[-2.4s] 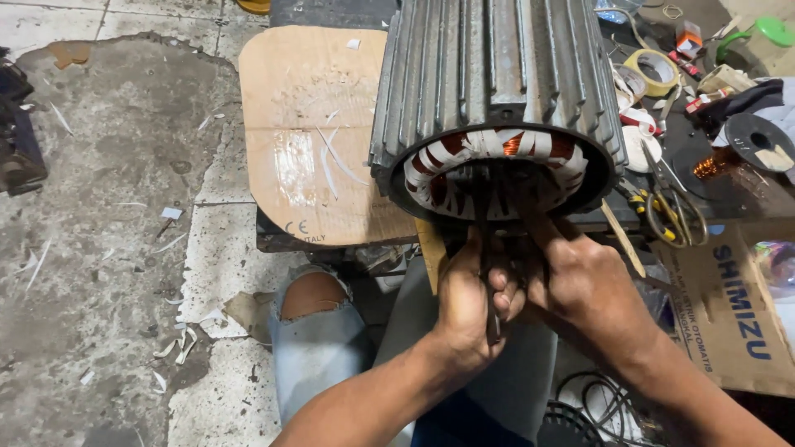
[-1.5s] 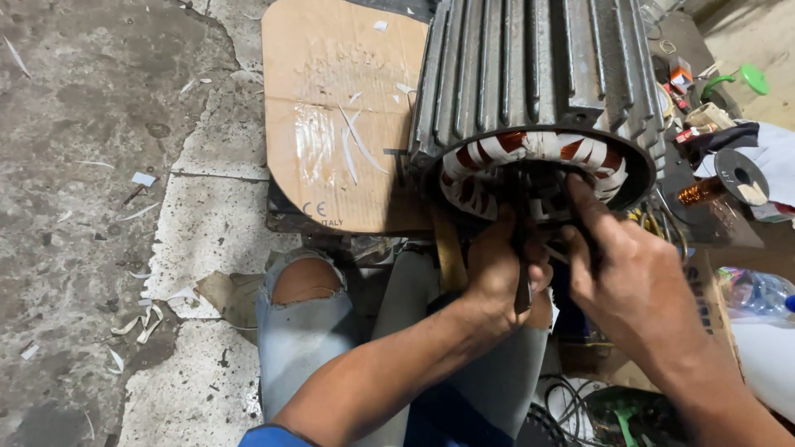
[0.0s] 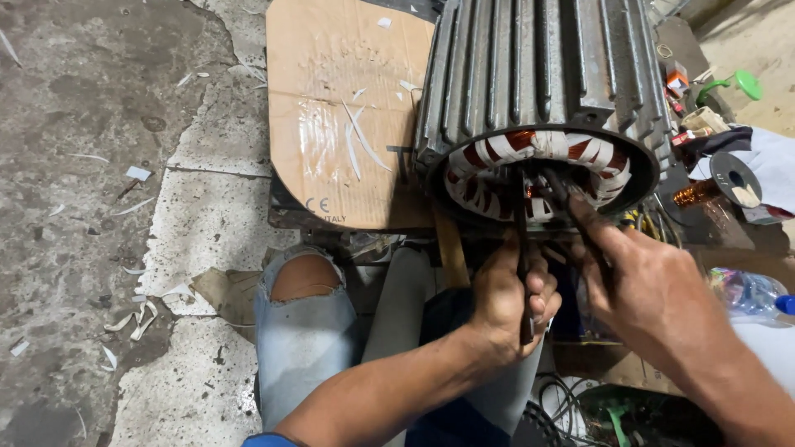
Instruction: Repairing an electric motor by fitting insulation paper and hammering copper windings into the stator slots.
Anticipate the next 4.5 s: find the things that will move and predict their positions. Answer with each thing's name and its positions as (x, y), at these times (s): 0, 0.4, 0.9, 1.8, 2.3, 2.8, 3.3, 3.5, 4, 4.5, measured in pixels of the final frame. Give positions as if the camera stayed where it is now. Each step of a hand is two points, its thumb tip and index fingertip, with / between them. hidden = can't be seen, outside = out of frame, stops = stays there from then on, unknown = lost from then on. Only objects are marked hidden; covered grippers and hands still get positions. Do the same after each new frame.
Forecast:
long flat steel bar: (522, 248) (522, 255) (524, 251) (532, 253) (534, 254) (532, 250) (527, 269) (526, 285) (476, 283) (406, 207)
small mallet with yellow tip and dark handle: (580, 226) (576, 224) (592, 219) (589, 218) (592, 208) (574, 210) (539, 257) (521, 304) (479, 321) (367, 205)
left hand: (506, 234)/(530, 266) (506, 235)/(532, 265) (514, 232)/(533, 259) (515, 227)/(539, 259) (536, 243)/(542, 264) (538, 245)/(540, 263) (520, 254)/(535, 288) (501, 275)/(543, 323) (505, 333)/(505, 305) (409, 209)/(389, 187)
right hand: (581, 264)/(577, 194) (592, 264)/(581, 205) (602, 254)/(590, 190) (608, 258)/(591, 196) (616, 249)/(592, 181) (600, 269)/(589, 219) (589, 342)/(570, 265) (574, 370)/(568, 315) (518, 374)/(524, 364) (658, 254)/(661, 240)

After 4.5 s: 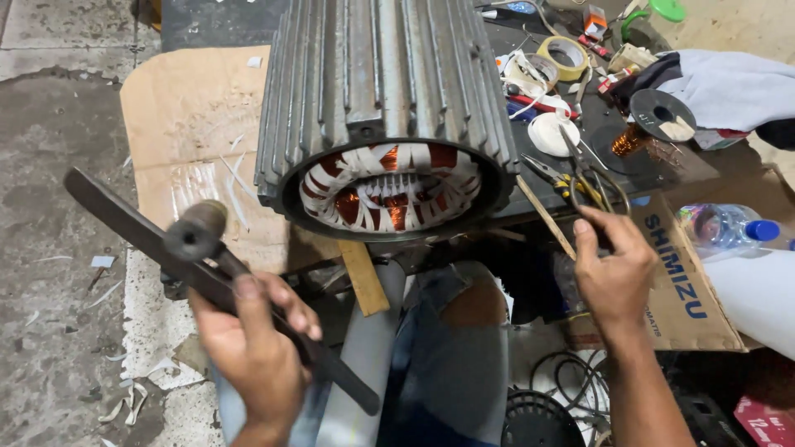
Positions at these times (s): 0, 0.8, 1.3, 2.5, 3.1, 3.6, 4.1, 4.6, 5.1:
long flat steel bar: (217, 289) (217, 197) (233, 186) (224, 162) stops
small mallet with yellow tip and dark handle: (236, 273) (231, 190) (239, 218) (246, 221) stops
small white glue bottle with long nozzle: hidden hidden hidden (554, 320) (481, 307) (472, 279) (463, 268) stops
left hand: (249, 278)/(231, 259) (242, 190)/(231, 171) (248, 189)/(227, 154) (359, 249)/(352, 199) (342, 242)/(352, 195) (348, 248)/(348, 212) (348, 250)/(348, 217) (344, 248)/(347, 224) (340, 248)/(345, 229)
right hand: (582, 228)/(582, 211) (495, 91)/(498, 80) (512, 61)/(510, 71) (544, 346)/(553, 309) (478, 334)/(485, 297) (464, 283)/(475, 269) (455, 269)/(468, 259) stops

